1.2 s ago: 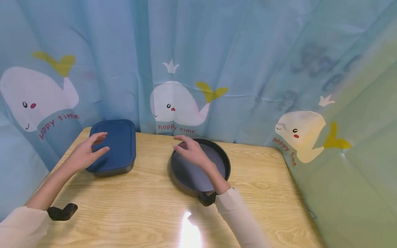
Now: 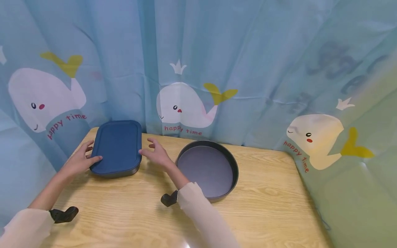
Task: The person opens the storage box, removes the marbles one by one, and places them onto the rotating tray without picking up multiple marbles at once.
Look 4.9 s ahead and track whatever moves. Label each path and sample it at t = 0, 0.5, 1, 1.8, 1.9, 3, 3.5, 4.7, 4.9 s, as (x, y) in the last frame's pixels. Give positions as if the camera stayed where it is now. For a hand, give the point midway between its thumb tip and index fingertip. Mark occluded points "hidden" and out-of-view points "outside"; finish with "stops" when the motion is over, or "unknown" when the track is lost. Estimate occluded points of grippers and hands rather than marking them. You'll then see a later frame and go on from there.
blue storage box: (118, 153) (118, 152) (118, 153) (122, 155) (123, 156) (137, 162) (142, 167) (146, 172) (146, 172)
blue box lid: (117, 146) (117, 146) (118, 147) (122, 149) (123, 149) (137, 158) (142, 163) (146, 170) (146, 170)
left hand: (95, 147) (96, 149) (95, 150) (100, 151) (101, 152) (115, 158) (120, 163) (124, 171) (124, 172)
right hand: (142, 144) (137, 145) (137, 148) (142, 151) (142, 152) (157, 163) (163, 170) (165, 176) (165, 176)

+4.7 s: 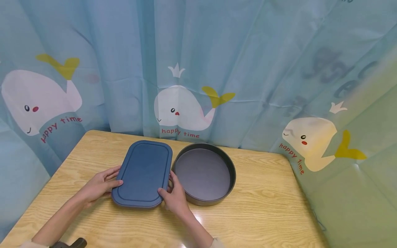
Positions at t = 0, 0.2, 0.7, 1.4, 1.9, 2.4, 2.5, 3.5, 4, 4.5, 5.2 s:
blue box lid: (144, 173) (144, 173) (144, 173) (144, 172) (144, 172) (144, 172) (144, 173) (142, 172) (142, 167) (138, 158) (113, 153)
left hand: (121, 175) (121, 175) (121, 175) (141, 193) (145, 204) (146, 207) (146, 207) (143, 206) (142, 198) (131, 185) (91, 168)
right hand: (163, 179) (163, 179) (161, 184) (160, 187) stops

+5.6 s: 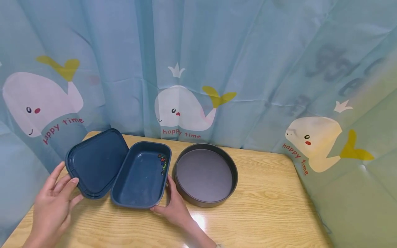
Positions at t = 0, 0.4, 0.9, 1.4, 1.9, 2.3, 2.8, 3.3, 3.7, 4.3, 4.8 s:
blue box lid: (98, 163) (88, 167) (86, 173) (89, 179) stops
left hand: (67, 170) (50, 177) (44, 193) (50, 204) (53, 209) (51, 209) (56, 200) (90, 181) (113, 173) (132, 167) (142, 164)
right hand: (159, 190) (159, 190) (159, 190) (158, 190) (159, 191) (159, 199) (165, 201) (173, 197) (187, 192) (201, 190) (211, 190)

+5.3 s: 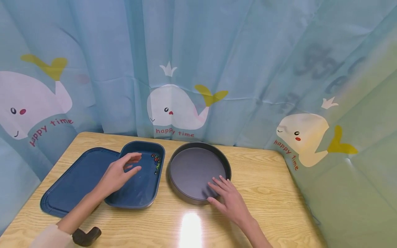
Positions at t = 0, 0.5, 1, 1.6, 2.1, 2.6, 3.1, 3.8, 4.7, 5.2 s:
dark glass marble: (156, 173) (156, 173) (156, 173) (156, 173) (156, 173) (155, 174) (155, 173) (157, 173) (156, 163) (166, 157)
left hand: (140, 162) (149, 162) (152, 167) (153, 171) (153, 173) (154, 173) (155, 170) (157, 174) (155, 165) (166, 157)

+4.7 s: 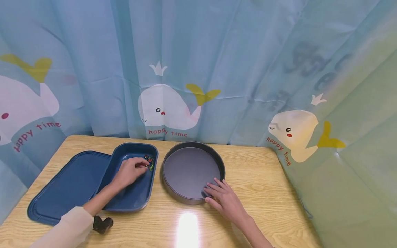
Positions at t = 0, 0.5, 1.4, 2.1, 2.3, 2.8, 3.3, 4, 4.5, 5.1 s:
dark glass marble: (149, 164) (159, 158) (189, 158) (193, 161) stops
left hand: (148, 167) (158, 158) (189, 159) (194, 161) (193, 162) (195, 163) (196, 163) (196, 162) (196, 156) (182, 146)

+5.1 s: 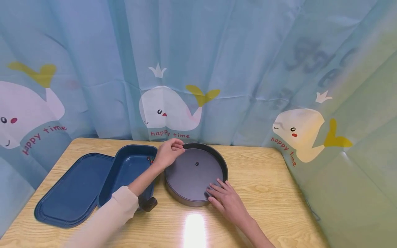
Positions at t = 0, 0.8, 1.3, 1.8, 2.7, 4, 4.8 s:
dark glass marble: (148, 158) (148, 158) (148, 158) (148, 158) (150, 158) (148, 151) (172, 149)
left hand: (183, 147) (149, 148) (149, 152) (148, 155) (148, 157) (147, 151) (172, 150)

